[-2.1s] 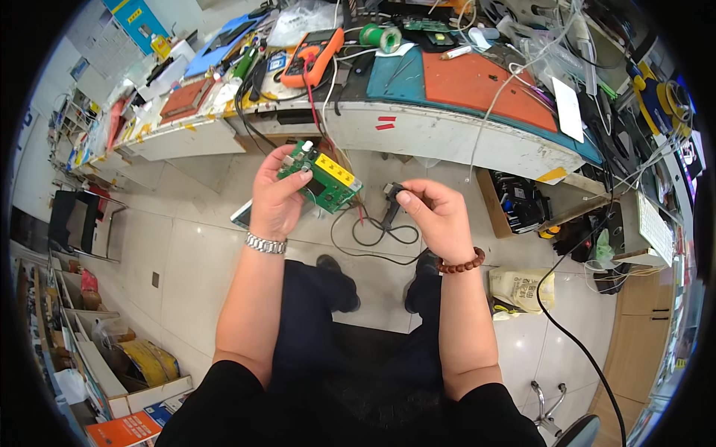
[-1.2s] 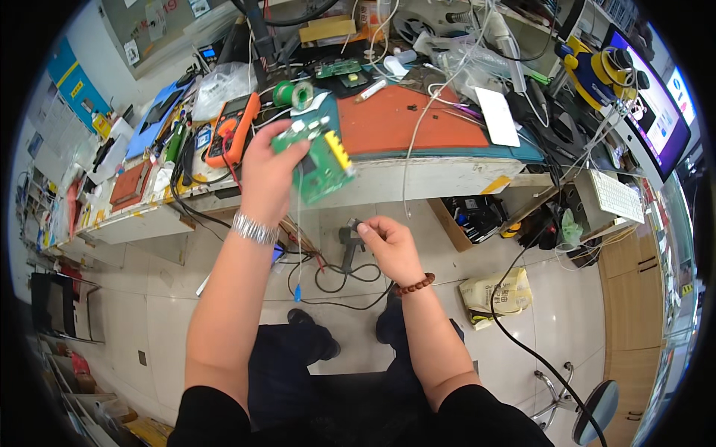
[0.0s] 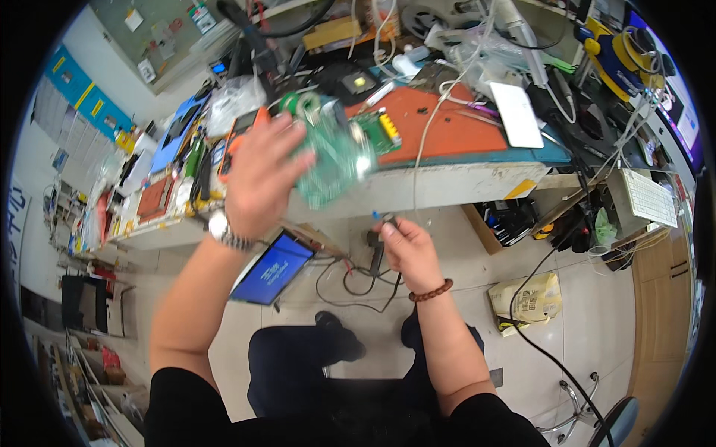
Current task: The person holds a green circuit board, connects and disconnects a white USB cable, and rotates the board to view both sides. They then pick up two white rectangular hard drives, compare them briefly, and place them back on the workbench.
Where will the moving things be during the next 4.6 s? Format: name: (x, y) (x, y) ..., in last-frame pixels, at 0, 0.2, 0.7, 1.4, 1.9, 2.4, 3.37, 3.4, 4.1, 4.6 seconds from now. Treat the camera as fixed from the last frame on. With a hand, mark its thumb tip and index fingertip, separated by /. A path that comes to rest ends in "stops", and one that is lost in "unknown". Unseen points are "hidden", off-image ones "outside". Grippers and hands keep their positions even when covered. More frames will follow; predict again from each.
square green circuit board with USB ports: (332, 154) (312, 279) (276, 292) (287, 302) (276, 299) (277, 298) (293, 307) (293, 307) (289, 299) (318, 332)
black HDMI cable: (388, 222) (351, 259) (316, 283) (316, 301) (303, 292) (303, 289) (325, 300) (325, 300) (309, 271) (328, 288)
white USB cable: (264, 203) (264, 203) (264, 203) (264, 203) (264, 203) (299, 218) (248, 294) (246, 295) (244, 286) (216, 329)
left hand: (294, 167)/(309, 155) (284, 286)/(295, 279) (269, 290)/(267, 275) (284, 298)/(279, 284) (274, 295)/(270, 283) (272, 295)/(269, 282) (291, 309)/(281, 295) (291, 309)/(281, 295) (277, 300)/(275, 286) (305, 370)/(294, 288)
right hand: (385, 226)/(376, 232) (338, 270)/(333, 273) (318, 284)/(319, 280) (318, 299)/(326, 300) (333, 250)/(341, 238) (384, 258)/(393, 262) (318, 275)/(323, 279) (318, 276)/(324, 280) (327, 285)/(335, 286) (333, 299)/(337, 312)

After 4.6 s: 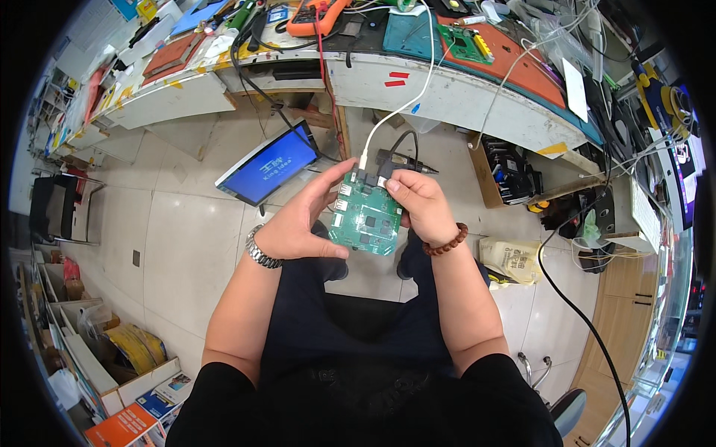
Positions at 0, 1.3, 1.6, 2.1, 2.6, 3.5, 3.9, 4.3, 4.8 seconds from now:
square green circuit board with USB ports: (366, 215) (395, 198) (397, 192) (398, 190) (391, 196) (401, 189) (394, 192) (399, 190) (386, 192)
black HDMI cable: (386, 168) (391, 161) (397, 157) (397, 154) (392, 162) (404, 147) (397, 154) (401, 149) (397, 155)
white USB cable: (423, 92) (386, 88) (378, 84) (373, 61) (394, 52) (390, 67) (377, 64) (387, 69) (387, 88)
left hand: (348, 258)/(347, 159) (384, 224)/(364, 158) (339, 177)/(348, 178) (365, 194)/(372, 200) (367, 194)/(370, 198) (368, 195)/(371, 197) (368, 197)/(370, 196) (368, 199)/(371, 196) (390, 204)/(382, 170)
right hand: (389, 181)/(388, 197) (412, 161)/(381, 160) (424, 156)/(387, 154) (424, 160)/(390, 153) (405, 172)/(385, 158) (431, 168)/(393, 138) (411, 189)/(386, 145) (420, 174)/(393, 139) (377, 174)/(392, 152)

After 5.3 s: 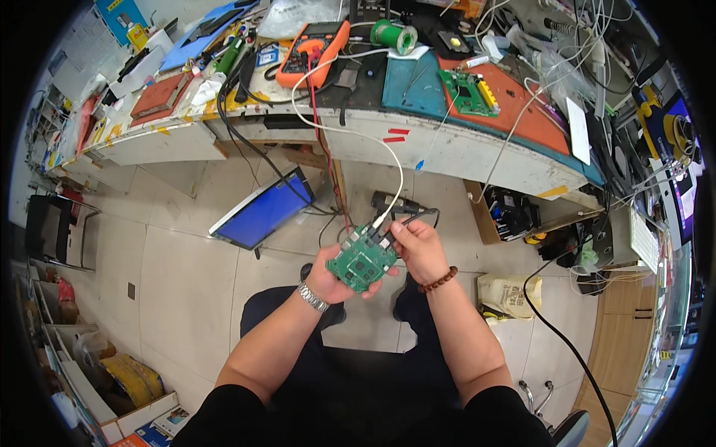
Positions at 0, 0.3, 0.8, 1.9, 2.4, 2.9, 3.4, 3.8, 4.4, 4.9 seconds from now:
square green circuit board with USB ports: (361, 260) (362, 257) (379, 258) (368, 338) (364, 360) (328, 339) (342, 358) (345, 407) (354, 423) (358, 422)
black HDMI cable: (390, 234) (391, 231) (386, 243) (384, 294) (383, 321) (367, 322) (386, 333) (399, 372) (398, 385) (395, 385)
white USB cable: (392, 153) (383, 146) (404, 163) (423, 217) (395, 222) (383, 227) (404, 255) (397, 321) (373, 337) (358, 337)
left hand: (335, 237)/(389, 239) (342, 245)/(385, 244) (373, 277)/(382, 246) (381, 373)/(330, 303) (369, 397)/(352, 347) (286, 335)/(332, 323) (292, 356)/(345, 342) (298, 419)/(354, 386) (321, 445)/(361, 398) (322, 441)/(361, 397)
right hand: (395, 224)/(389, 230) (393, 225)/(390, 230) (391, 234)/(395, 247) (409, 297)/(400, 305) (404, 311)/(396, 321) (393, 320)/(391, 320) (380, 347)/(381, 344) (394, 391)/(396, 377) (398, 405)/(395, 383) (397, 408)/(391, 382)

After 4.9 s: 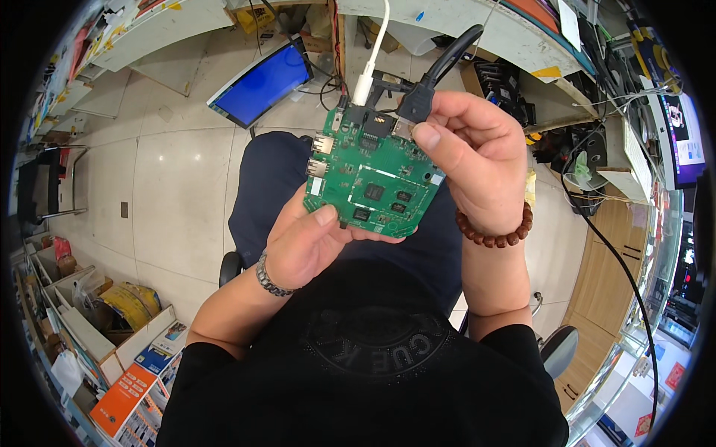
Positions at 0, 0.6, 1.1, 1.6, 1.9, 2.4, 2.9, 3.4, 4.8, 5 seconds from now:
square green circuit board with USB ports: (375, 172) (370, 169) (370, 175) (363, 164) (389, 174) (379, 174) (353, 179) (357, 184) stops
black HDMI cable: (417, 102) (405, 93) (394, 100) (388, 105) (381, 117) (368, 115) (345, 131) (349, 139) stops
white USB cable: (381, 34) (375, 32) (375, 37) (386, 30) (388, 42) (362, 12) (342, 11) (343, 23) (346, 37) (348, 42)
left hand: (330, 203)/(375, 160) (327, 207)/(374, 167) (321, 211)/(370, 170) (359, 216)/(363, 160) (391, 221)/(381, 151) (390, 221)/(365, 128) (366, 223)/(350, 147) (363, 221)/(351, 148) (356, 218)/(353, 147) (355, 218)/(354, 148)
right hand: (421, 137)/(412, 102) (411, 116)/(398, 97) (404, 112)/(392, 111) (401, 117)/(379, 113) (410, 118)/(366, 121) (392, 125)/(355, 140) (380, 153)/(365, 140) (369, 174)/(365, 149) (373, 189)/(371, 145) (374, 190)/(372, 145)

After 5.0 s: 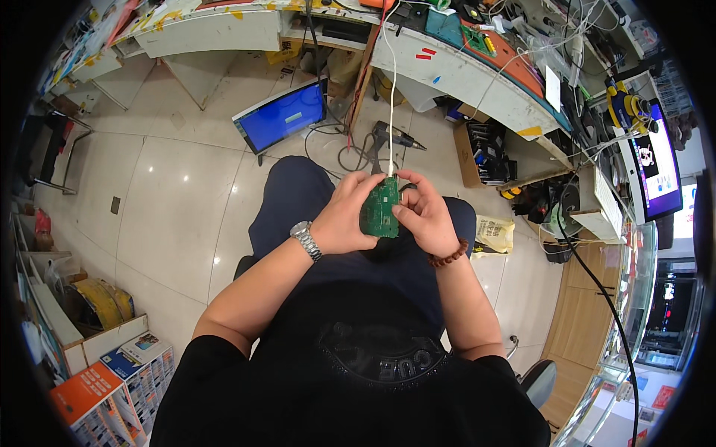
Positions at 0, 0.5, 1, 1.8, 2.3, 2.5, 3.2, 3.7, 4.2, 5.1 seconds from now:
square green circuit board with USB ports: (380, 208) (380, 205) (383, 213) (382, 211) (370, 184) (351, 169) (382, 190) (406, 187) (406, 173) (422, 78)
black HDMI cable: (377, 168) (375, 166) (381, 171) (387, 158) (386, 164) (391, 163) (412, 155) (433, 135) (429, 119) (436, 33)
white USB cable: (393, 92) (392, 93) (400, 96) (406, 97) (412, 91) (421, 92) (428, 93) (423, 70) (415, 61) outside
left hand: (373, 235)/(382, 176) (374, 235)/(381, 175) (375, 239)/(386, 183) (376, 241)/(389, 178) (363, 221)/(375, 161) (336, 176)/(371, 159) (332, 158)/(386, 170) (352, 152)/(442, 167) (346, 139)/(440, 147) (367, 52)/(453, 62)
right hand: (395, 211)/(396, 176) (394, 207)/(395, 173) (400, 165)/(388, 171) (385, 163)/(378, 171) (393, 156)/(392, 171) (403, 150)/(397, 173) (413, 134)/(417, 156) (430, 106)/(434, 137) (441, 95)/(421, 118) (435, 17)/(427, 35)

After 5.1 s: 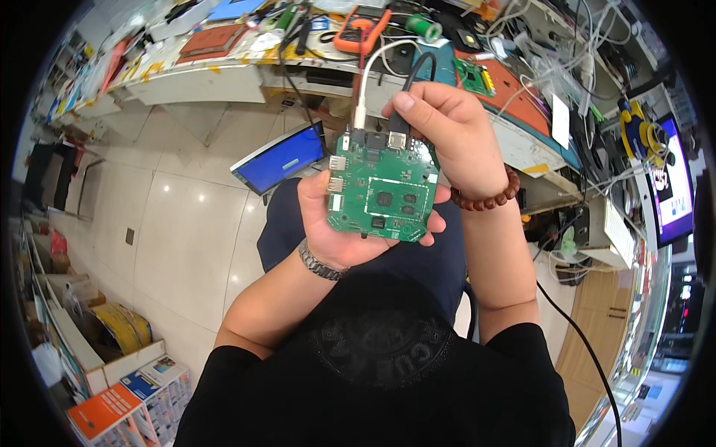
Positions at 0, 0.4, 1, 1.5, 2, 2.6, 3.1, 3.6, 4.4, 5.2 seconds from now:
square green circuit board with USB ports: (381, 187) (363, 222) (364, 228) (367, 235) (365, 234) (366, 234) (362, 216) (359, 213) (376, 213) (353, 183)
black HDMI cable: (399, 121) (382, 152) (378, 163) (384, 170) (381, 167) (383, 169) (366, 157) (363, 160) (366, 164) (428, 155)
white USB cable: (371, 58) (347, 89) (345, 93) (345, 97) (344, 98) (348, 98) (352, 111) (347, 116) (341, 112) (403, 136)
left hand: (320, 158)/(424, 155) (300, 197)/(406, 188) (278, 207)/(402, 188) (277, 222)/(409, 190) (279, 214)/(407, 191) (283, 211)/(407, 192) (287, 193)/(396, 176) (287, 187)/(390, 172) (300, 189)/(401, 182) (249, 171)/(323, 140)
right hand: (397, 99)/(389, 123) (379, 129)/(371, 155) (376, 146)/(376, 165) (380, 151)/(374, 167) (376, 148)/(376, 167) (380, 146)/(380, 169) (363, 139)/(376, 169) (360, 144)/(371, 174) (361, 147)/(370, 176) (415, 159)/(403, 142)

